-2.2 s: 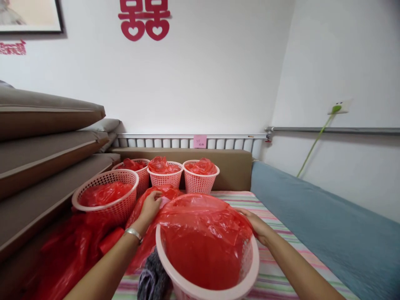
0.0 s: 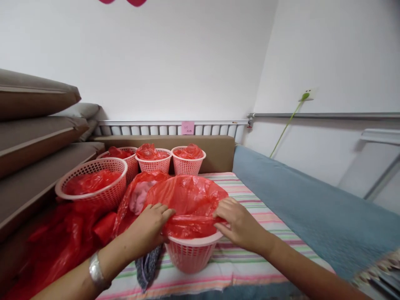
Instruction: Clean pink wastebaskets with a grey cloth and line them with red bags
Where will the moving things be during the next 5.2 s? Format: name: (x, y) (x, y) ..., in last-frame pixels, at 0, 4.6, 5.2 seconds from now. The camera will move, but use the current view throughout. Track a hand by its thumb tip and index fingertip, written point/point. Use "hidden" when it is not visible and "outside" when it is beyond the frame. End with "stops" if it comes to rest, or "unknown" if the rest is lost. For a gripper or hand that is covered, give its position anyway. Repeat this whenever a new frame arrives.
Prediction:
pink wastebasket: (189, 233) (170, 229) (181, 225)
right hand: (217, 221)/(218, 225) (222, 219)/(217, 201) (215, 246)/(206, 224)

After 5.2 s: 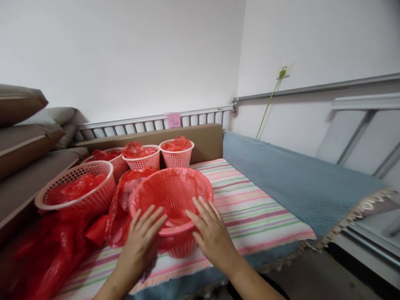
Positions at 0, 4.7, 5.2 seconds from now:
red plastic bag: (172, 204) (217, 144) (219, 146)
pink wastebasket: (174, 217) (215, 151) (217, 153)
right hand: (200, 230)/(189, 211) (214, 150)/(213, 144) (181, 156)/(182, 155)

